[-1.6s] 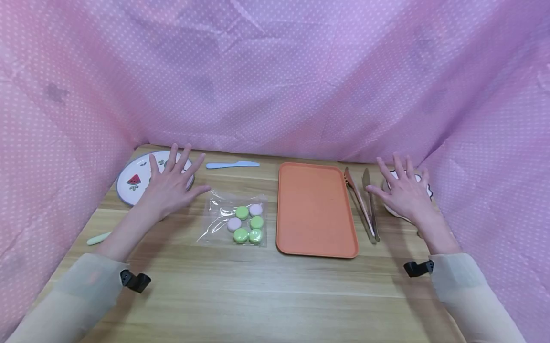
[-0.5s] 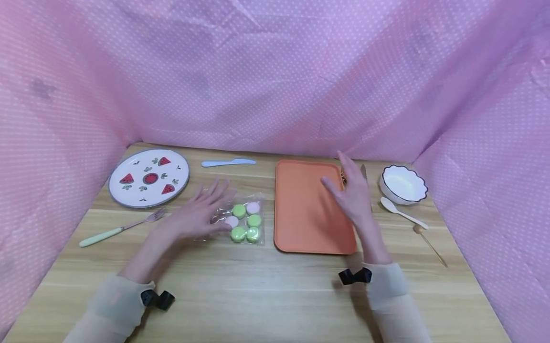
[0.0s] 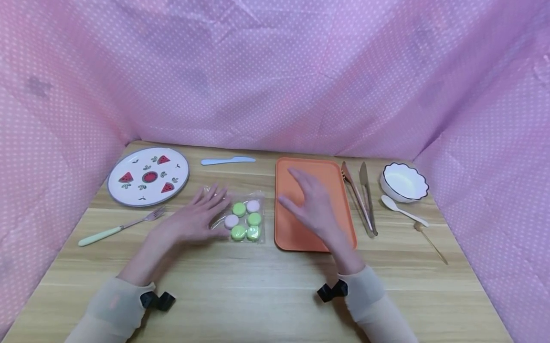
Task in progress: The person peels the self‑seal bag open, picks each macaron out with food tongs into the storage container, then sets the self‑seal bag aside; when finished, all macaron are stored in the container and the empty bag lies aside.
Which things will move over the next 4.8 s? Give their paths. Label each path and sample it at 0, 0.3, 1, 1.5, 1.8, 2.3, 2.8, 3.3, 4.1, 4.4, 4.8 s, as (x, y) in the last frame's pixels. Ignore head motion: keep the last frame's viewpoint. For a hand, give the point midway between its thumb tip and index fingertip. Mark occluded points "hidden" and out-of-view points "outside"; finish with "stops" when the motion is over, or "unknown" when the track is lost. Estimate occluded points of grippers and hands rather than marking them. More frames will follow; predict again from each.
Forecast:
right hand: (283, 184) (272, 193) (254, 235) (255, 243) (255, 242) (256, 240) (258, 238) (259, 236) (261, 236) stops

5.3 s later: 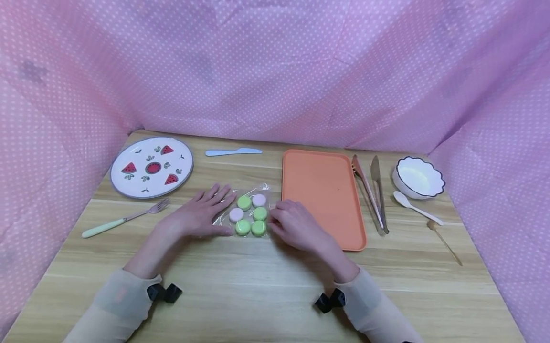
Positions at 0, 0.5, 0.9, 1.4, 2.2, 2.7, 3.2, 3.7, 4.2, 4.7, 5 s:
right hand: (268, 227) (271, 226) (259, 227) (263, 225) (271, 222) (271, 223) (264, 219) (270, 217) (272, 218) (268, 216) (267, 212)

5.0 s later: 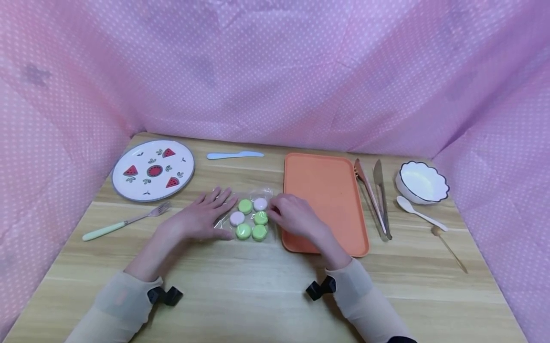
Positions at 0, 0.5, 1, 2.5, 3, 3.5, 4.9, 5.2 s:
right hand: (268, 216) (272, 214) (274, 215) (272, 211) (272, 209) (266, 203) (269, 200) (273, 200)

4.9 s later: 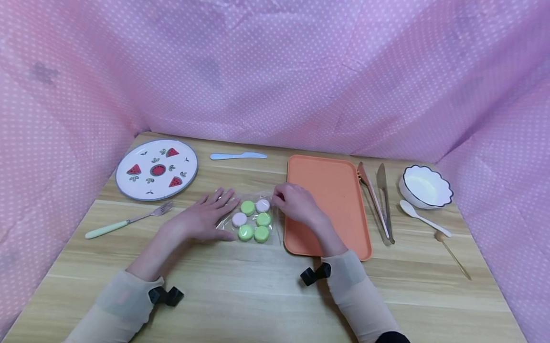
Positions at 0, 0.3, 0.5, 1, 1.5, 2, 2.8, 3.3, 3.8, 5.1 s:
metal food tongs: (377, 202) (377, 202) (377, 202) (377, 202) (377, 202) (378, 203) (377, 202) (377, 202) (377, 202) (382, 186)
right hand: (272, 202) (276, 201) (279, 202) (296, 202) (355, 189) (375, 189) (377, 191) (378, 192) (378, 191) (380, 186)

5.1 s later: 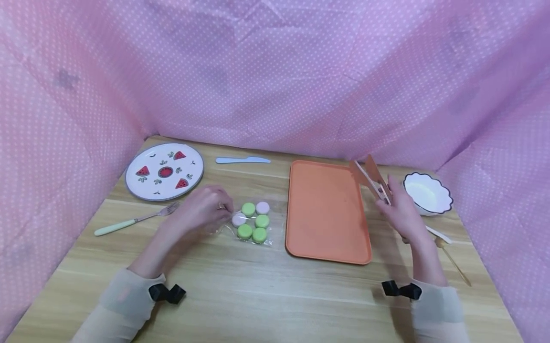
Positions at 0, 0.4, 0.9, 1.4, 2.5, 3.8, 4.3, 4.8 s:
metal food tongs: (381, 191) (348, 178) (325, 194) (322, 198) (315, 223) (300, 220) (299, 220) (312, 215)
right hand: (380, 191) (347, 180) (320, 199) (318, 204) (307, 229) (293, 227) (293, 228) (303, 222)

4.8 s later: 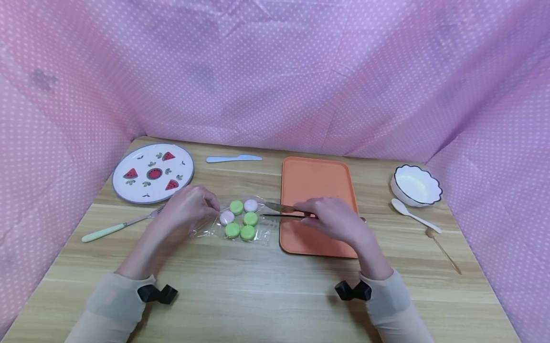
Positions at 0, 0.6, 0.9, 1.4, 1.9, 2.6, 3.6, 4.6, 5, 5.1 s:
metal food tongs: (303, 213) (303, 219) (296, 220) (288, 218) (289, 218) (289, 219) (307, 215) (340, 186) stops
green macaron: (250, 218) (250, 218) (250, 218) (250, 218) (249, 218) (251, 218) (267, 211) (305, 177) stops
right hand: (296, 221) (294, 228) (288, 228) (284, 227) (284, 227) (284, 227) (299, 221) (334, 187) stops

